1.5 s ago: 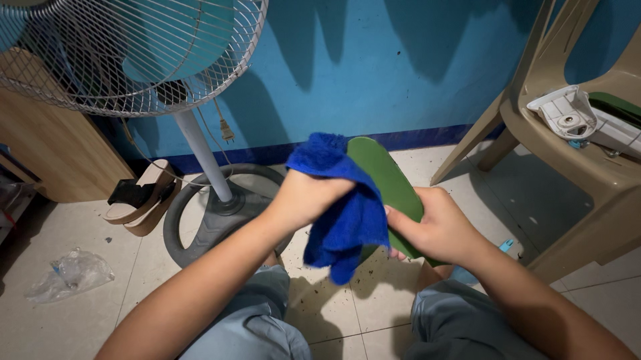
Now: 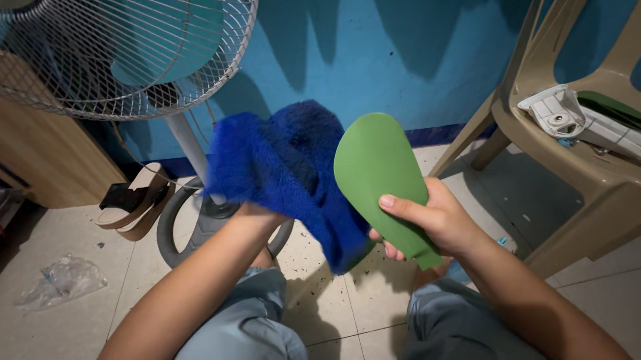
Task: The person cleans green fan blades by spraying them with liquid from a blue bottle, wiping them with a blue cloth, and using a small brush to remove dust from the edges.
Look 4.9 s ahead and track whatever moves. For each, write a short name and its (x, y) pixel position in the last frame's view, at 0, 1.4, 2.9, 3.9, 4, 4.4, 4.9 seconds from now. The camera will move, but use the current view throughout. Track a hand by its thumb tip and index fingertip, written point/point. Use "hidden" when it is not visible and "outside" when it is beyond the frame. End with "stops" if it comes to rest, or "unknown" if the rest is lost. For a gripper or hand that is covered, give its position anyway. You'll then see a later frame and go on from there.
blue cloth: (290, 172) (322, 179) (348, 194) (328, 178) (320, 172) (292, 153) (307, 158)
green fan blade: (383, 185) (376, 185) (370, 153) (402, 259) (372, 220) (393, 172) (414, 162)
left hand: (303, 154)/(312, 130) (321, 126)/(319, 131) (404, 222)/(398, 197) (334, 166)/(335, 152) (303, 136)/(323, 133) (273, 125)/(312, 121) (277, 138)/(316, 121)
right hand: (385, 198)/(372, 208) (407, 159)/(351, 191) (394, 190)/(357, 169) (367, 218)/(349, 194) (376, 218)/(351, 200) (423, 176)/(374, 194) (442, 159)/(393, 179)

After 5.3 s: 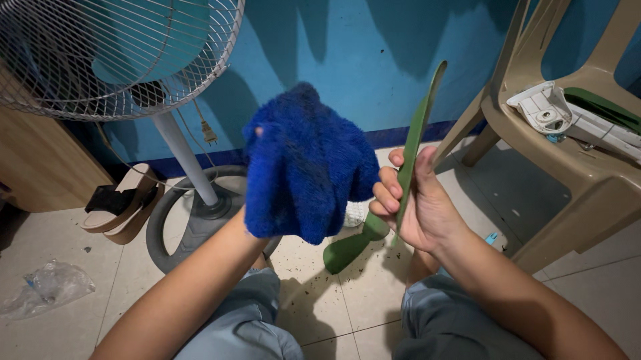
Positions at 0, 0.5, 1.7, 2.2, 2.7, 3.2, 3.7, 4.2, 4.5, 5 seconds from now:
blue cloth: (306, 165) (345, 177) (329, 197) (347, 208) (358, 213) (364, 217) (374, 229) (378, 237) (385, 235) (380, 230)
green fan blade: (416, 140) (417, 128) (427, 120) (428, 119) (426, 110) (419, 104) (448, 109) (448, 124) (459, 118) (466, 118)
left hand: (275, 132)/(323, 126) (381, 206)/(380, 179) (344, 198)/(349, 169) (373, 216)/(379, 193) (394, 227)/(397, 209) (385, 197)/(387, 185) (403, 242)/(402, 228) (399, 251)/(398, 231) (399, 228)/(397, 217) (402, 222)/(401, 209)
right hand: (436, 149)/(397, 164) (402, 165)/(381, 155) (416, 157)/(409, 121) (427, 148)/(388, 130) (421, 152)/(396, 142) (402, 171)/(389, 145) (438, 160)/(412, 134) (445, 157)/(404, 136) (446, 156)/(420, 136) (450, 156)/(427, 139)

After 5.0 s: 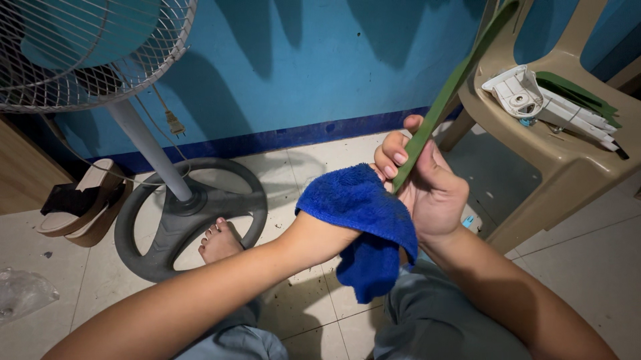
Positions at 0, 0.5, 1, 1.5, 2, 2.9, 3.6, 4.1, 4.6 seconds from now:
blue cloth: (363, 218) (363, 218) (348, 216) (338, 216) (324, 181) (336, 172) (261, 129) (240, 141) (308, 168)
green fan blade: (447, 98) (443, 104) (436, 97) (423, 97) (404, 95) (358, 113) (298, 216) (389, 137) (391, 128)
left hand: (384, 209)/(383, 196) (383, 226)/(382, 208) (379, 230)/(374, 213) (370, 233)/(367, 209) (362, 193)/(351, 159) (359, 173)/(350, 146) (253, 105)/(256, 93) (257, 126)/(263, 110) (332, 181)/(330, 137)
right hand: (431, 139)/(407, 122) (435, 138)/(406, 127) (422, 145)/(395, 128) (409, 147)/(387, 135) (402, 151)/(384, 138) (374, 196)/(343, 203) (341, 231)/(322, 222) (398, 168)/(375, 168) (401, 165)/(367, 163)

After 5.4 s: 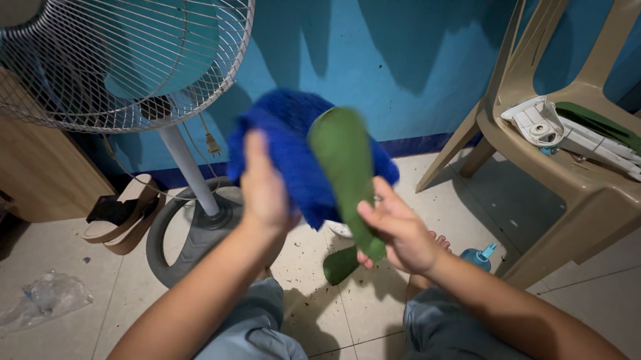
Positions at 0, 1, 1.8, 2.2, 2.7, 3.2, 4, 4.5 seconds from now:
blue cloth: (295, 150) (345, 217) (335, 230) (327, 198) (340, 207) (350, 234) (343, 213) (353, 213)
green fan blade: (348, 175) (387, 124) (368, 136) (401, 119) (430, 103) (397, 122) (373, 167) (366, 150)
left hand: (290, 141)/(303, 134) (374, 213)/(373, 187) (354, 222)/(368, 201) (314, 228)/(347, 164) (350, 215)/(353, 184) (354, 206)/(360, 204) (344, 172)/(350, 168) (361, 202)/(360, 179)
right hand: (366, 207)/(351, 190) (386, 179)/(362, 159) (387, 183)/(359, 182) (409, 171)/(381, 173) (405, 171)/(389, 178) (390, 187)/(373, 193) (378, 234)/(371, 236) (393, 181)/(372, 164)

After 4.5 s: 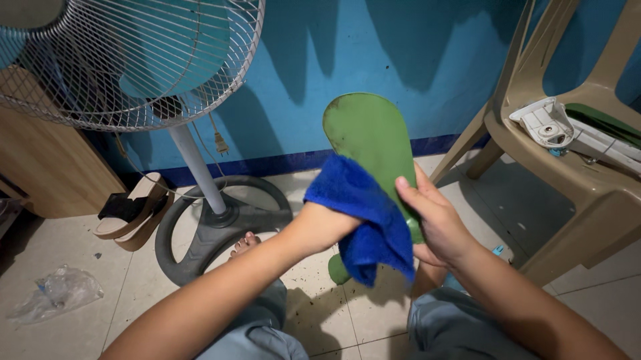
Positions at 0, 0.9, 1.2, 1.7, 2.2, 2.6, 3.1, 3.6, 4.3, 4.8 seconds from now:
blue cloth: (363, 212) (329, 196) (332, 196) (357, 199) (318, 192) (328, 195) (328, 174) (326, 173) (374, 202) (327, 188)
green fan blade: (377, 150) (388, 195) (388, 194) (379, 163) (382, 189) (381, 212) (376, 204) (378, 184) (391, 136) (373, 166)
left hand: (371, 201)/(370, 179) (327, 167)/(329, 161) (335, 159)/(341, 158) (362, 204)/(367, 182) (313, 162)/(313, 150) (326, 159)/(330, 152) (308, 151)/(319, 145) (306, 155)/(320, 153) (380, 200)/(391, 202) (315, 162)/(320, 154)
right hand: (403, 181)/(382, 164) (396, 217)/(394, 242) (388, 208)/(385, 240) (398, 190)/(379, 203) (390, 213)/(387, 234) (383, 220)/(382, 243) (381, 209)/(374, 221) (381, 199)/(372, 218) (411, 170)/(390, 173) (391, 195)/(378, 210)

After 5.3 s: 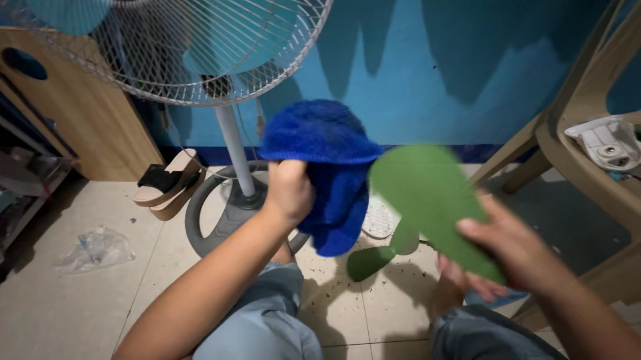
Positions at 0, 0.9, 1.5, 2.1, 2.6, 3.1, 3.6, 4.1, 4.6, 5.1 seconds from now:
blue cloth: (325, 165) (398, 216) (386, 217) (380, 219) (376, 225) (349, 195) (371, 216) (376, 221) stops
green fan blade: (436, 205) (505, 187) (514, 190) (521, 196) (516, 203) (515, 197) (528, 196) (531, 203) (516, 204) (512, 204)
left hand: (307, 145)/(318, 134) (399, 196)/(405, 185) (404, 206)/(405, 194) (403, 218)/(404, 206) (397, 208)/(392, 203) (374, 174)/(383, 166) (382, 209)/(395, 180) (401, 215)/(399, 204) (401, 219)/(395, 209) (391, 201)/(392, 191)
right hand: (463, 223)/(444, 214) (462, 197)/(447, 171) (451, 193)/(433, 185) (460, 209)/(442, 202) (453, 221)/(436, 217) (462, 218)/(441, 203) (469, 216)/(448, 209) (457, 214)/(437, 214) (460, 227)/(444, 209) (446, 229)/(431, 223)

